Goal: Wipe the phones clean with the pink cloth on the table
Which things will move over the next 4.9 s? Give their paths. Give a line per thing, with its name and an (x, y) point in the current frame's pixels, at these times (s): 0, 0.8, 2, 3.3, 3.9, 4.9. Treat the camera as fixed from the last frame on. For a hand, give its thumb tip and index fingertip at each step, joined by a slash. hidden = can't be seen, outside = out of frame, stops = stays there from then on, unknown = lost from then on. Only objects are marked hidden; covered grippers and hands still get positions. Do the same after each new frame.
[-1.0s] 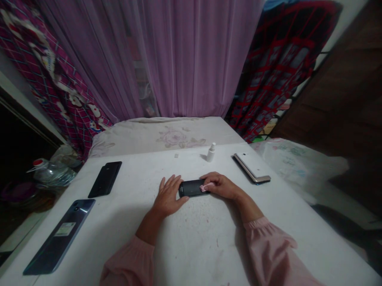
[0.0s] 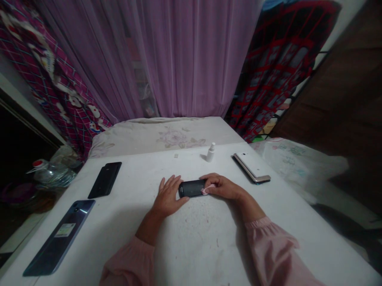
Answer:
small pink cloth: (206, 191) (205, 189) (202, 185) (197, 191) (193, 184) (192, 185)
right hand: (203, 191)/(204, 191) (203, 189)/(204, 191) (200, 185)/(200, 186) (195, 190)/(196, 191) (193, 182)/(192, 184) (191, 185)/(191, 185)

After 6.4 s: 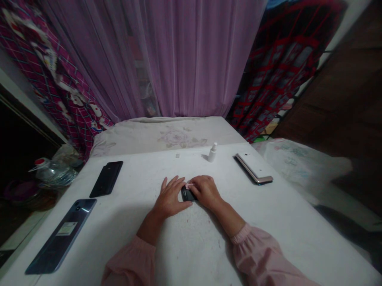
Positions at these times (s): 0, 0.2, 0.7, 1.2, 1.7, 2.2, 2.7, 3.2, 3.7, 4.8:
small pink cloth: (189, 186) (191, 189) (190, 188) (195, 194) (192, 185) (200, 192) (196, 183) (200, 191) (196, 183) (200, 182)
right hand: (189, 186)/(188, 186) (189, 190)/(189, 190) (189, 188)/(189, 188) (193, 196)/(194, 195) (193, 184)/(191, 185) (198, 192)/(198, 191) (196, 182)/(194, 183) (199, 191)/(200, 191) (196, 182)/(195, 182) (199, 181)/(199, 182)

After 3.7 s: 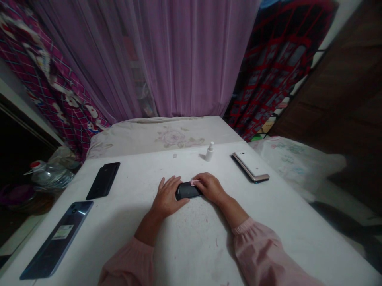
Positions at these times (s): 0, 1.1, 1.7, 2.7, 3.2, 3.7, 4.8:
small pink cloth: (193, 183) (197, 181) (199, 183) (200, 183) (198, 182) (201, 186) (198, 182)
right hand: (193, 182)/(192, 182) (197, 181)/(196, 182) (198, 182)/(198, 183) (198, 183)/(199, 185) (198, 182)/(197, 183) (198, 187)/(200, 188) (197, 181)/(197, 183)

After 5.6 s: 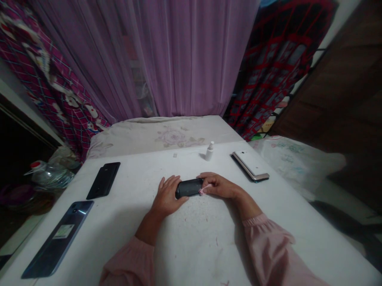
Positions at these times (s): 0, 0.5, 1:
small pink cloth: (204, 190) (197, 180) (201, 190)
right hand: (201, 192)/(202, 192) (196, 179)/(196, 180) (198, 190)/(200, 190)

